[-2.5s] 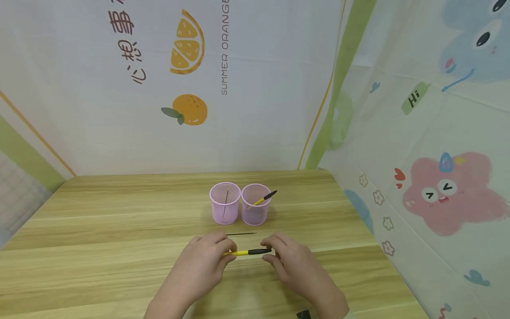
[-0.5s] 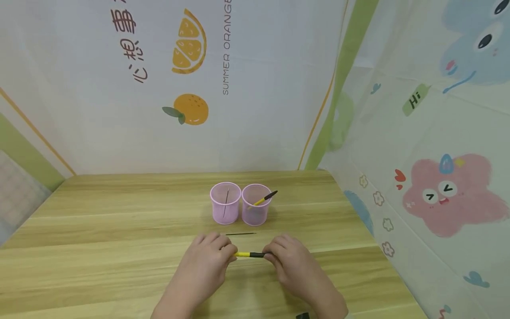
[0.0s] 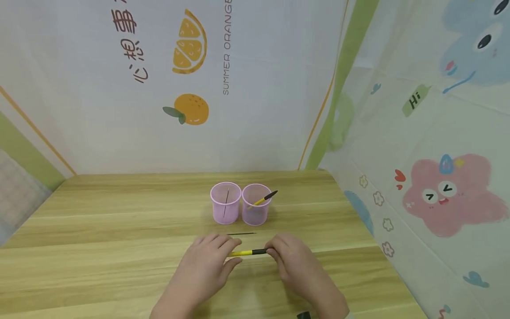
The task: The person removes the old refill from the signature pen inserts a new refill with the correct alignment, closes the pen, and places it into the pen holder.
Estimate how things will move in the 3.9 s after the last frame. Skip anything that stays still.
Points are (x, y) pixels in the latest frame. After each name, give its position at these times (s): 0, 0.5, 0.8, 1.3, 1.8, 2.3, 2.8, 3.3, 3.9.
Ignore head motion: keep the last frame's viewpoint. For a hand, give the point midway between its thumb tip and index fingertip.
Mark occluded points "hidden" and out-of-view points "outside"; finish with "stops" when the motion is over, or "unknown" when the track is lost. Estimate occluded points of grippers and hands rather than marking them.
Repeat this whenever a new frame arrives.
yellow pen barrel: (242, 253) (244, 260) (244, 259) (240, 256) (240, 256) (242, 252) (241, 248) (239, 247) (246, 241)
black pen grip with refill: (260, 252) (260, 253) (261, 253) (258, 254) (257, 254) (260, 250) (258, 247) (258, 245) (271, 234)
left hand: (236, 254) (234, 268) (236, 267) (228, 265) (228, 263) (232, 255) stops
right hand: (262, 252) (262, 252) (263, 254) (260, 255) (261, 255) (264, 251) (262, 249) (260, 249) (274, 232)

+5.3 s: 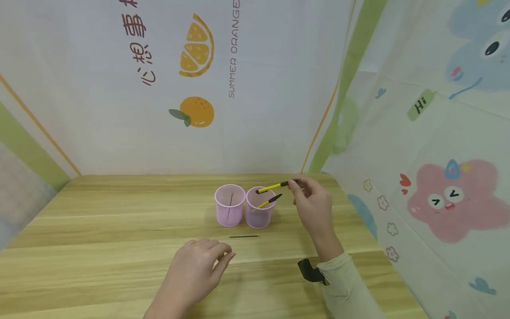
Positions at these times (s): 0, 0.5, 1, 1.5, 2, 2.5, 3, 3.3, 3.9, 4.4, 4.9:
yellow pen barrel: (269, 188) (266, 194) (265, 204) (264, 205) (265, 203) (263, 199) (262, 198) (252, 214) (243, 234) (245, 257) (246, 260)
black pen grip with refill: (285, 183) (276, 184) (275, 195) (276, 194) (276, 194) (276, 190) (279, 189) (273, 204) (264, 228) (259, 259) (261, 264)
left hand: (227, 256) (225, 258) (226, 258) (226, 259) (227, 259) (227, 258) (226, 251) (228, 239) (237, 240) (235, 257) (235, 259)
right hand: (285, 182) (274, 180) (275, 184) (271, 201) (273, 197) (276, 190) (279, 191) (273, 207) (266, 231) (255, 260) (259, 269)

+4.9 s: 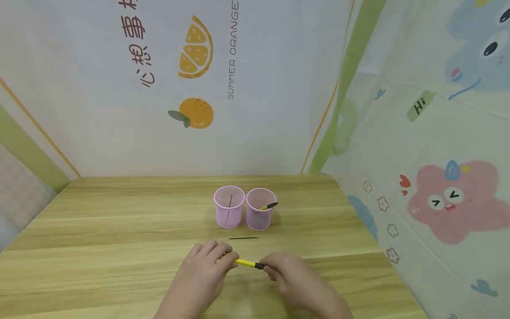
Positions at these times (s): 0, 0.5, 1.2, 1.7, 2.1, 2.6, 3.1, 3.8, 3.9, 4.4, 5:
left hand: (234, 261) (234, 269) (238, 258) (240, 261) (243, 267) (240, 268) (240, 268) (238, 268) (237, 268) stops

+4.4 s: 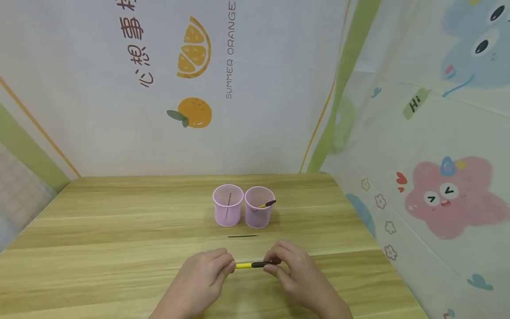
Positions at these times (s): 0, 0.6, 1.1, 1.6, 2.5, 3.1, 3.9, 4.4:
yellow pen barrel: (243, 265) (245, 265) (248, 266) (241, 268) (241, 261) (232, 244) (247, 240) (244, 239)
black pen grip with refill: (259, 264) (259, 266) (261, 266) (257, 268) (256, 260) (247, 243) (259, 240) (258, 239)
left hand: (230, 270) (232, 268) (238, 269) (236, 275) (233, 267) (223, 252) (238, 244) (237, 241)
right hand: (261, 269) (259, 264) (261, 268) (259, 273) (257, 264) (248, 247) (260, 240) (260, 241)

